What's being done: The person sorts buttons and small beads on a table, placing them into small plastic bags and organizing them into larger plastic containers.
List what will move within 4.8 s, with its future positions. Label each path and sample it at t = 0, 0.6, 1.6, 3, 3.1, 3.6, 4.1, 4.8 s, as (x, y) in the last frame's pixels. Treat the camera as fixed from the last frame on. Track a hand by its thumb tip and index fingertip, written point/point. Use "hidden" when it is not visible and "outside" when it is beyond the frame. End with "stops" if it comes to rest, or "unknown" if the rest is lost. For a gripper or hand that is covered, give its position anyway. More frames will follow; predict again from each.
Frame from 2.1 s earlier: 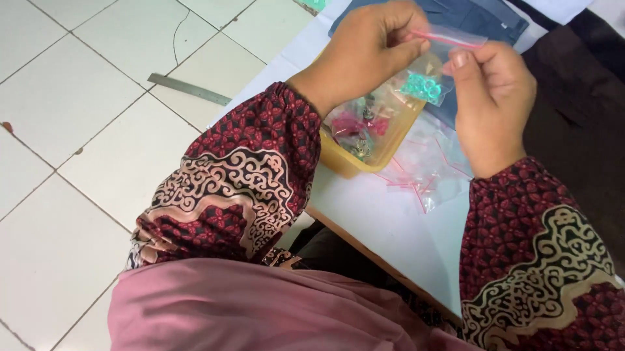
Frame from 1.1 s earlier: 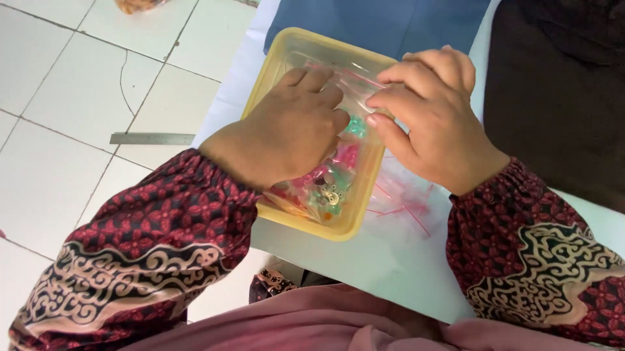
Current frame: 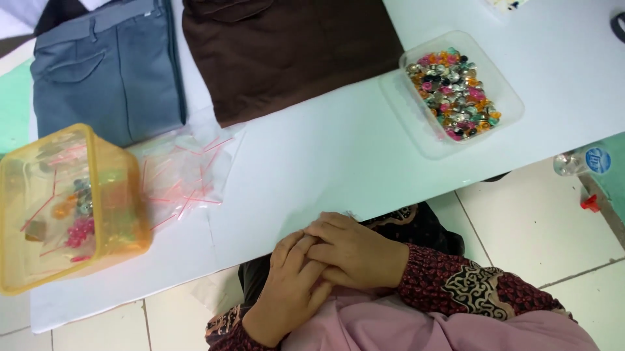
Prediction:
left hand: (330, 274)/(329, 252) (428, 200)/(425, 189) (442, 105)/(431, 93) (421, 88)/(419, 83) (422, 96)/(417, 94) (415, 83)/(423, 83) (422, 84)/(423, 96) (403, 188)/(430, 191)
right hand: (311, 266)/(306, 256) (423, 182)/(417, 171) (460, 99)/(457, 85) (463, 78)/(448, 75) (450, 84)/(434, 82) (431, 97)/(429, 77) (431, 83)/(426, 73) (451, 77)/(445, 75)

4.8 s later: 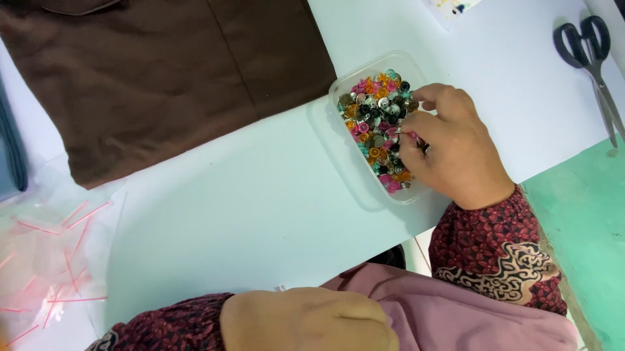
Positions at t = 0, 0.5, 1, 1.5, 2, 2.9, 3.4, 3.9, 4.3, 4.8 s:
silver button: hidden (408, 135) (219, 198) (234, 199) hidden hidden hidden (225, 202) stops
silver button: hidden hidden hidden hidden hidden hidden (368, 100) (196, 182) (210, 196) (209, 202)
silver button: hidden hidden hidden hidden hidden hidden (416, 97) (220, 211) (228, 183) (225, 186)
left hand: outside/(390, 347) outside (215, 203)/(212, 212) (213, 202)/(204, 216) (274, 215)/(271, 222) (396, 90)/(390, 103) (360, 103)/(371, 93) (194, 186)/(191, 182) (209, 201)/(200, 195) (173, 194)/(193, 194)
right hand: (409, 131)/(403, 129) (423, 137)/(414, 134) (224, 197)/(229, 200) (238, 204)/(244, 203) (399, 126)/(389, 121) (406, 117)/(408, 105) (421, 99)/(419, 93) (222, 209)/(214, 210) (233, 183)/(223, 179) (241, 171)/(226, 178)

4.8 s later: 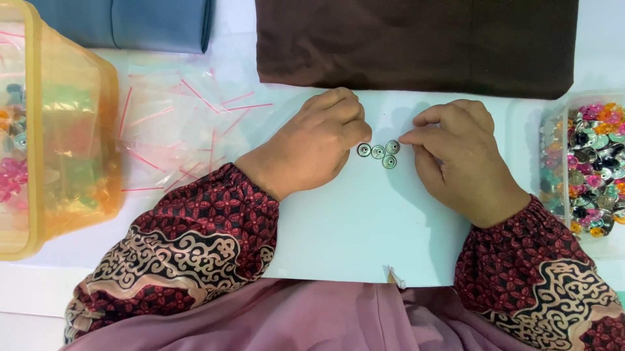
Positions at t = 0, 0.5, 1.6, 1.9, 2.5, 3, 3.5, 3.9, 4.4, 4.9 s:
left hand: (342, 131)/(363, 141) (340, 135)/(356, 147) (365, 175)/(373, 144) (367, 176)/(373, 146) (440, 210)/(451, 197) (586, 200)/(572, 172) (532, 201)/(563, 197) (386, 131)/(395, 122) (359, 138)/(369, 135) (344, 138)/(362, 138)
right hand: (418, 140)/(401, 141) (405, 162)/(398, 150) (389, 160)/(392, 150) (394, 158)/(396, 159) (554, 191)/(566, 180) (591, 168)/(591, 156) (614, 197)/(609, 197) (429, 153)/(414, 158) (398, 126)/(388, 134) (409, 131)/(383, 123)

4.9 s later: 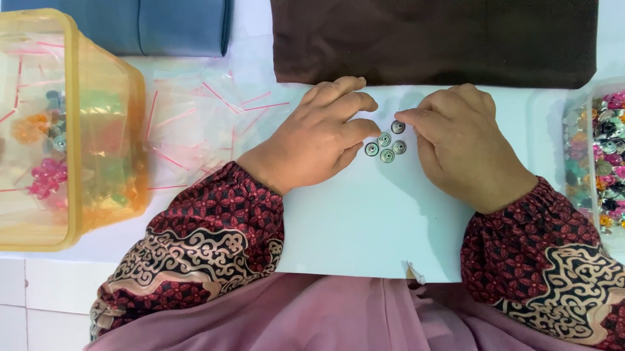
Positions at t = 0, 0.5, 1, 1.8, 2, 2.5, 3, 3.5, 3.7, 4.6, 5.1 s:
silver button: hidden hidden hidden hidden hidden hidden hidden hidden outside (391, 120) (401, 124)
left hand: (359, 134)/(376, 134) (368, 151)/(364, 142) (372, 154)/(366, 142) (524, 195)/(533, 192) outside (620, 129)/(613, 128) (608, 112)/(606, 121) outside outside (362, 121)/(356, 131) (356, 124)/(353, 135)
right hand: (424, 126)/(397, 119) (413, 152)/(408, 124) (404, 153)/(406, 138) outside outside outside outside outside outside (396, 121)/(402, 122) (408, 120)/(413, 125)

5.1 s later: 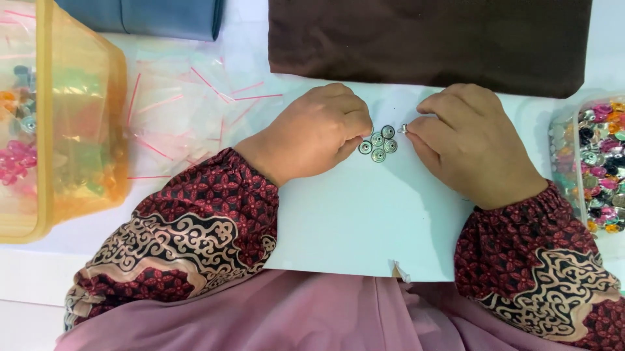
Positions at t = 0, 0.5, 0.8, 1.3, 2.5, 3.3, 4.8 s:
silver button: (403, 129) (401, 136) (403, 143) (409, 142) stops
silver button: hidden hidden hidden hidden hidden outside (423, 121)
left hand: (359, 126)/(355, 138) (359, 133)/(371, 136) (370, 171)/(377, 141) (378, 176)/(390, 137) (603, 210)/outside (577, 139)/(578, 158) (364, 142)/(371, 141)
right hand: (411, 126)/(415, 131) (419, 131)/(414, 130) (408, 147)/(404, 135) (417, 144)/(413, 138) outside outside (425, 124)/(427, 117)

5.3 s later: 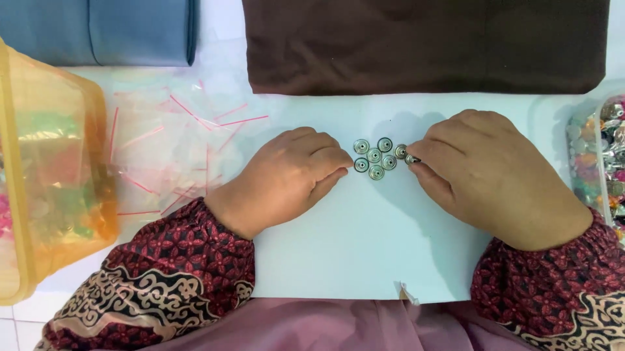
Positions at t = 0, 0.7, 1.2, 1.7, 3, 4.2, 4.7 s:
silver button: hidden (340, 157) (350, 168) stops
silver button: hidden hidden hidden hidden hidden outside (424, 154)
left hand: (344, 167)/(346, 166) (336, 162)/(344, 153) (347, 169)/(354, 162) (340, 173)/(360, 153) (440, 255)/(460, 231) (615, 250)/outside (361, 173)/(375, 172)
right hand: (414, 165)/(414, 154) (419, 174)/(409, 150) (423, 170)/(416, 153) (425, 171)/(419, 157) (507, 229)/(516, 223) outside (436, 152)/(435, 163)

